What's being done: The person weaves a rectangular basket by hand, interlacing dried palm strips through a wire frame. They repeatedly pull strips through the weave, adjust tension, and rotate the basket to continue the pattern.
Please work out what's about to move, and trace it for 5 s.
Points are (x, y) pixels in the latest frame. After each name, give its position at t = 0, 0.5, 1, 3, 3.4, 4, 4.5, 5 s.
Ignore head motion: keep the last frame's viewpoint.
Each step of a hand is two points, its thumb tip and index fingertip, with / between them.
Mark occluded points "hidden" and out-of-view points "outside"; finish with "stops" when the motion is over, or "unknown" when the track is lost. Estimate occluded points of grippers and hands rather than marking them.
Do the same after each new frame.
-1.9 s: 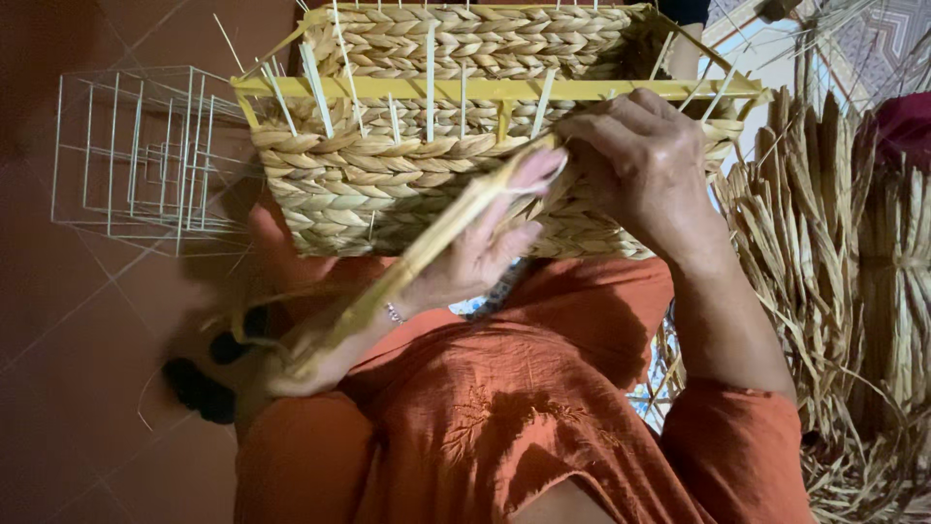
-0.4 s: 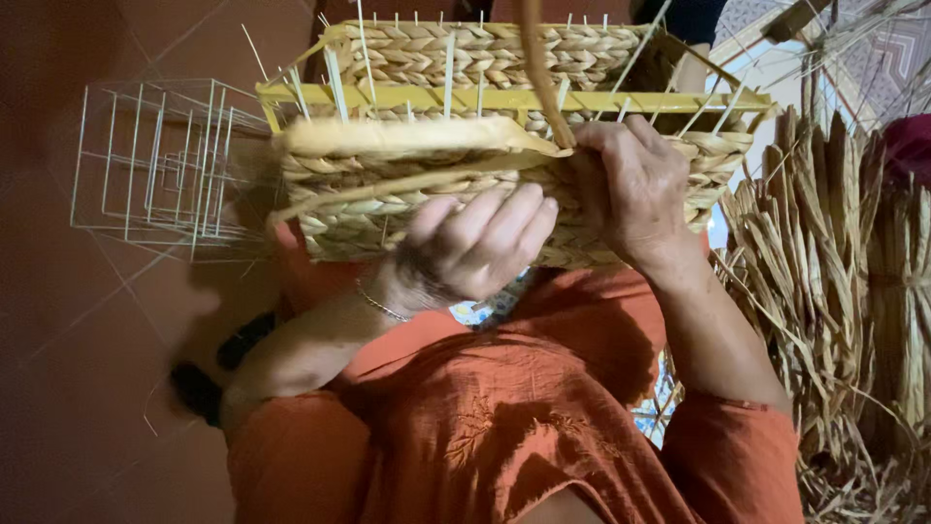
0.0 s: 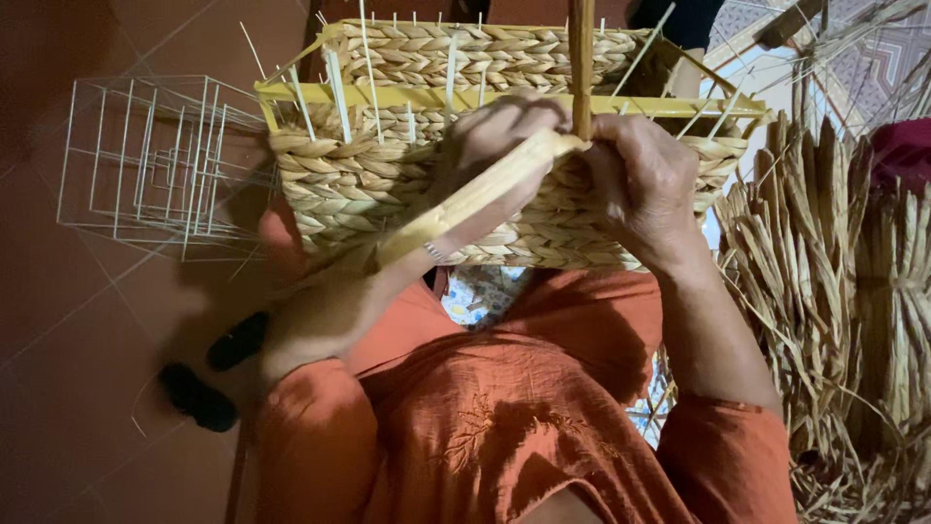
woven rectangular basket with yellow frame: (502, 146) (510, 154) (507, 155) outside outside outside outside outside
long dried palm strip: (473, 196) (508, 223) (432, 102) stops
long dried palm strip: (429, 178) (456, 173) (479, 168) (467, 29) stops
left hand: (549, 144)/(553, 132) (482, 138)/(517, 118) (441, 181)/(420, 166) unknown
right hand: (593, 137)/(593, 131) (557, 163)/(564, 154) (559, 128)/(581, 129) (570, 58)/outside (585, 36)/outside (619, 31)/(628, 19) (655, 35)/(681, 38) (616, 9)/outside

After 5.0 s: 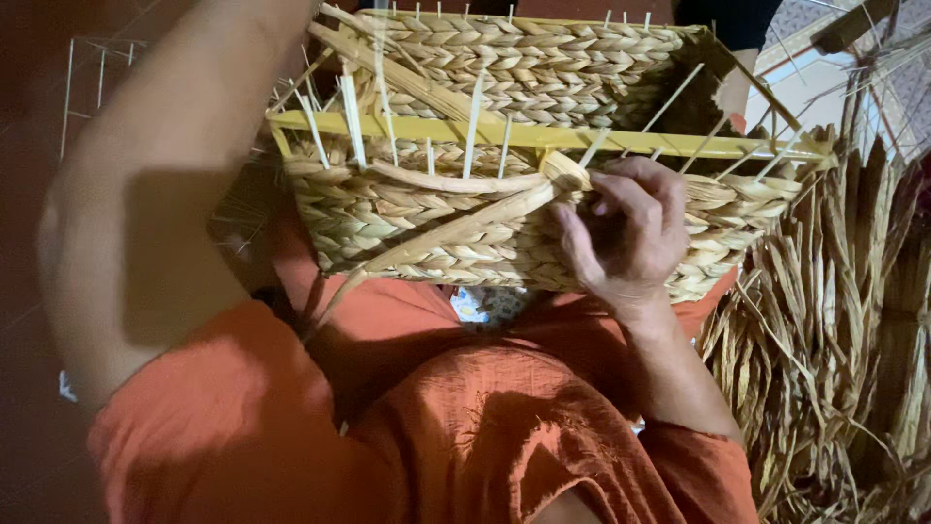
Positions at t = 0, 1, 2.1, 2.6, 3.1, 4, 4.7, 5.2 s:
woven rectangular basket with yellow frame: (541, 153) (534, 181) (521, 182) (533, 182) (541, 192) (553, 201) (556, 205) (556, 227)
long dried palm strip: (436, 237) (436, 237) (436, 237) (436, 237) (436, 237) (445, 276) (369, 181) (318, 106)
long dried palm strip: (458, 183) (458, 183) (458, 183) hidden hidden (327, 203) (393, 303) (488, 300)
left hand: (479, 87)/(482, 63) (450, 176)/(448, 169) (445, 150)/(467, 144) (468, 150)/(474, 129) (637, 188)/(640, 180) (362, 362)/(326, 360) (193, 251)/(100, 283) (481, 456)/(494, 428)
right hand: (566, 198)/(605, 177) (665, 193)/(668, 178) (620, 215)/(615, 214) (583, 179)/(587, 157) (587, 174)/(583, 159) (601, 170)/(623, 178) (572, 247)/(544, 218) (571, 218)/(573, 222)

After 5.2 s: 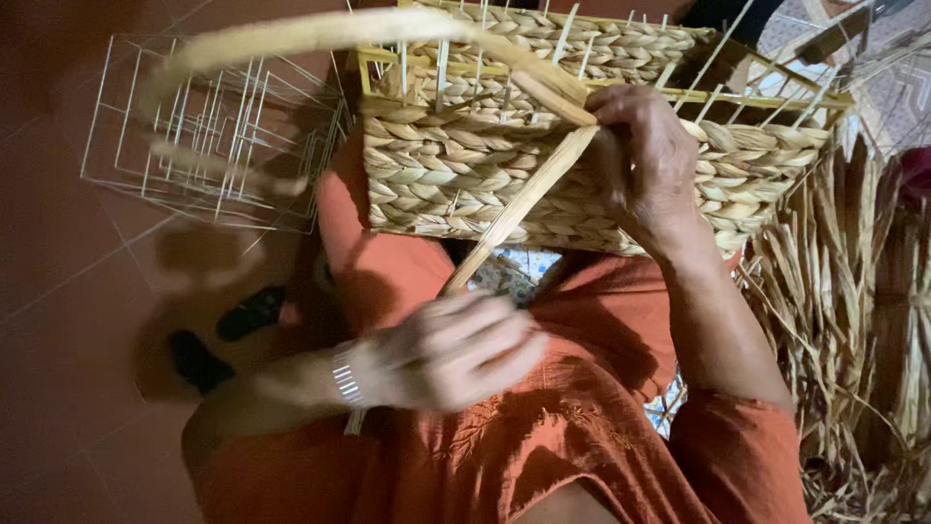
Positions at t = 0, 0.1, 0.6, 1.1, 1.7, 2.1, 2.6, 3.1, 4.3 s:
woven rectangular basket with yellow frame: (585, 128) (584, 121) (586, 115) (586, 114) (578, 116) (579, 120) (579, 119) (586, 120) (598, 110)
long dried palm strip: (349, 29) (354, 26) (333, 48) (349, 24) (602, 37) (590, 53) (620, 50) hidden (433, 74)
long dried palm strip: (516, 211) (536, 195) (442, 242) (473, 274) (372, 175) (431, 111) (429, 192) (502, 178) (344, 162)
left hand: (516, 357)/(531, 323) (544, 303)/(556, 287) (513, 104)/(519, 81) (542, 157)/(557, 125) (517, 149)/(521, 120) (557, 109)/(557, 60) (564, 102)/(551, 103) (494, 123)/(504, 94) (540, 98)/(538, 72)
right hand: (598, 122)/(603, 115) (600, 122)/(609, 112) (598, 109)/(599, 93) (600, 112)/(603, 101) (595, 100)/(606, 91) (586, 112)/(596, 93) (599, 100)/(603, 95) (572, 118)/(578, 113) (584, 102)/(588, 94)

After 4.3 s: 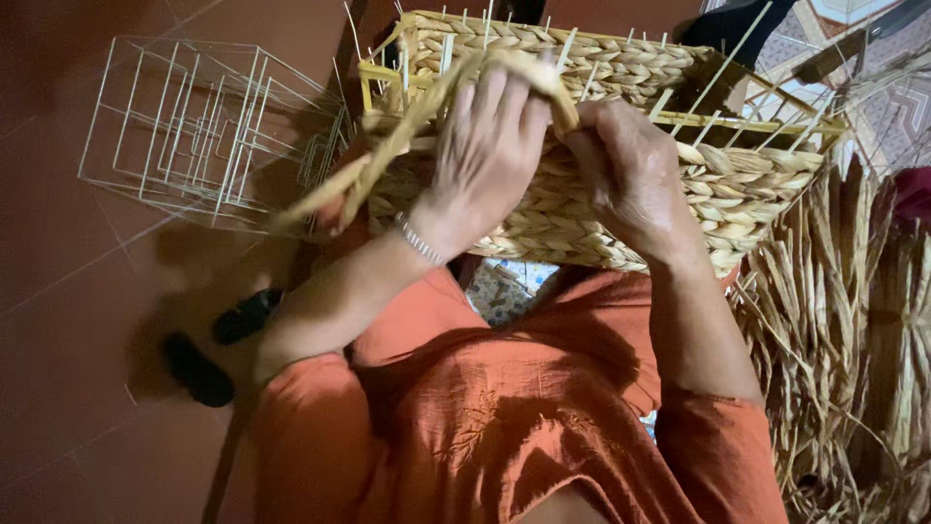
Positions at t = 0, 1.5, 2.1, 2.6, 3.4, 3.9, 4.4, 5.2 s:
woven rectangular basket with yellow frame: (585, 143) (600, 142) (604, 132) (606, 131) (625, 127) (623, 118) (617, 132) (609, 173)
long dried palm strip: (429, 102) (342, 153) (319, 221) (317, 245) (320, 204) (256, 34) (217, 32) (429, 231)
long dried palm strip: (342, 182) (470, 179) hidden hidden (313, 166) (314, 160) (364, 153) (436, 144)
left hand: (531, 126)/(530, 103) (446, 186)/(431, 175) (527, 125)/(534, 110) (512, 156)/(523, 127) (474, 156)/(454, 144) (508, 95)/(515, 78) (509, 148)/(508, 137) (421, 125)/(373, 141)
right hand: (572, 134)/(575, 128) (545, 142)/(545, 117) (568, 127)/(585, 116) (542, 136)/(538, 117) (545, 120)/(536, 92) (554, 96)/(562, 87) (539, 95)/(531, 101) (799, 249)/(804, 221)

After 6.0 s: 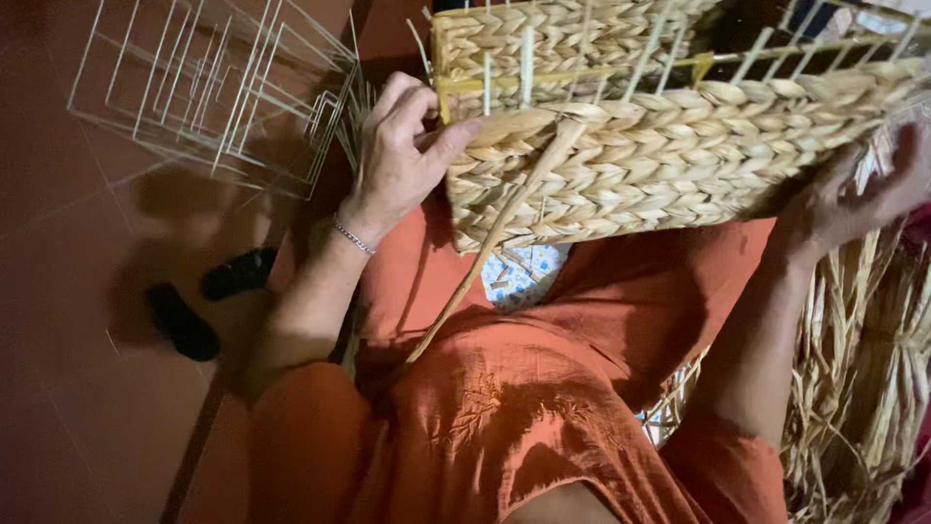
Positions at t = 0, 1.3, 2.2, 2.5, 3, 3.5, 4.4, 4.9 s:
woven rectangular basket with yellow frame: (655, 109) (665, 126) (676, 107) (682, 107) (689, 96) (679, 102) (582, 170) (606, 165)
long dried palm strip: (495, 233) (412, 180) (370, 129) (415, 151) (383, 98) (342, 78) (372, 180) (387, 178)
long dried palm strip: (509, 127) (497, 156) (496, 168) (494, 166) (363, 159) (350, 211) (397, 151) (411, 147)
left hand: (475, 123)/(445, 114) (484, 138)/(483, 101) (462, 129)/(448, 103) (471, 203)/(452, 164) (509, 143)/(509, 109) (515, 158)/(515, 150) (375, 159)/(372, 159) (391, 156)/(388, 150)
right hand: (862, 136)/(882, 118) (554, 136)/(558, 119) (541, 113)/(559, 124) (548, 101)/(568, 93) (548, 105)/(551, 91) (532, 93)/(531, 92) (798, 304)/(805, 296) (821, 301)/(829, 298)

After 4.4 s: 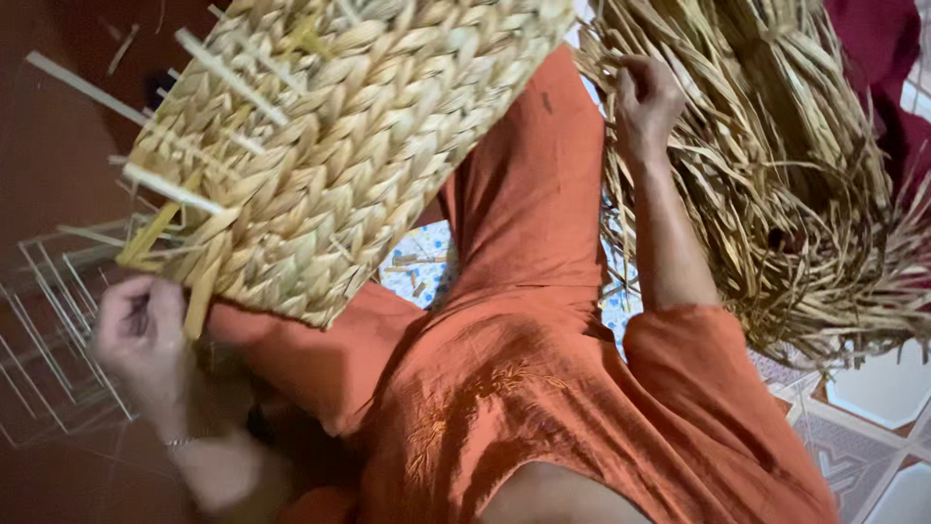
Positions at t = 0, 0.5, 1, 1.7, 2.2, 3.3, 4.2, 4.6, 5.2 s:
woven rectangular basket with yellow frame: (342, 131) (347, 112) (356, 56) (263, 10) (242, 9) outside outside (148, 1) outside
long dried palm strip: (201, 298) (198, 291) (240, 247) (100, 319) (87, 292) outside (90, 263) (37, 376) (181, 179)
folded dried palm strip: hidden (650, 53) (360, 216) (273, 137) (248, 125) (58, 248) (108, 194) (123, 204) (133, 127)
left hand: (169, 288)/(169, 290) (161, 282)/(157, 279) (379, 224)/(355, 204) (165, 178)/(150, 182) (175, 155)/(154, 151) outside (164, 223)/(117, 190) (40, 223)/(22, 215) (84, 180)/(84, 185)
right hand: (620, 59)/(618, 48) (647, 33)/(648, 24) (383, 225)/(393, 168) (217, 124)/(196, 124) (183, 117)/(168, 114) (174, 193)/(120, 179) (149, 194)/(112, 193) (177, 196)/(133, 189) (156, 157)/(146, 138)

